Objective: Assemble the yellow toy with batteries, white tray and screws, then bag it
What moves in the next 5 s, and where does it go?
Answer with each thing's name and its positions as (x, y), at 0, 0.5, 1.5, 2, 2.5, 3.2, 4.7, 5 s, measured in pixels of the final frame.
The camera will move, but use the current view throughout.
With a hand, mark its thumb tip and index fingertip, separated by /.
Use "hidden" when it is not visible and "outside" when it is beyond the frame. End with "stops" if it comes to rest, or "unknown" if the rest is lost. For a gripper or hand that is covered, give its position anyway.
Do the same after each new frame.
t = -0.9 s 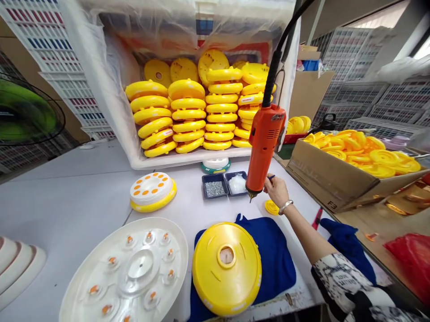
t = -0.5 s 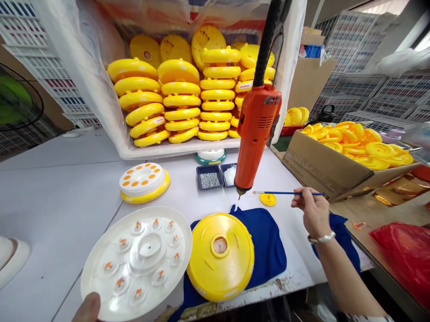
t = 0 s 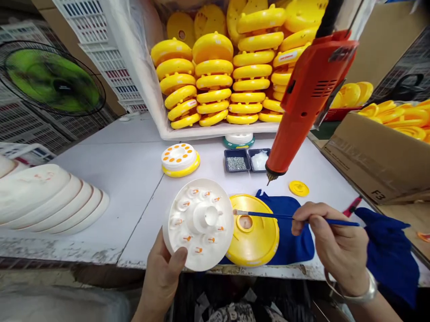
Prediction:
white round tray with orange pegs: (200, 224) (198, 231) hidden hidden (206, 234) (214, 240) (207, 229) (207, 230)
thin blue brush: (294, 217) (275, 219) (300, 158) (289, 164) (292, 166) stops
left hand: (183, 245)/(180, 218) (190, 258)/(184, 224) unknown
right hand: (308, 216)/(296, 221) (287, 218)/(278, 224) (308, 151)/(301, 158) (298, 162)/(296, 162) (256, 207)/(245, 194) (240, 203)/(232, 199) (245, 207)/(232, 199) (246, 206)/(230, 205)

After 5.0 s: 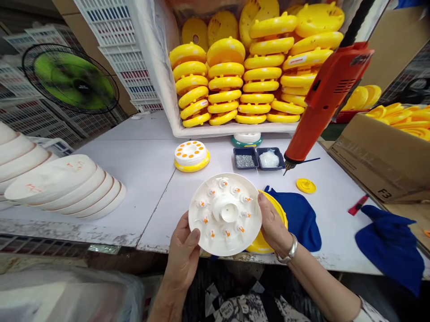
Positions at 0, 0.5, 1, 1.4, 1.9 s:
white round tray with orange pegs: (224, 213) (222, 225) (205, 217) (261, 205) (261, 208)
left hand: (199, 227)/(199, 208) (189, 226)/(197, 209) (187, 246)/(179, 211) (249, 232)/(271, 223) (248, 239)/(263, 222)
right hand: (260, 194)/(243, 194) (257, 200)/(237, 205) (286, 208)/(268, 194) (321, 217)/(310, 216) (304, 208)/(297, 203)

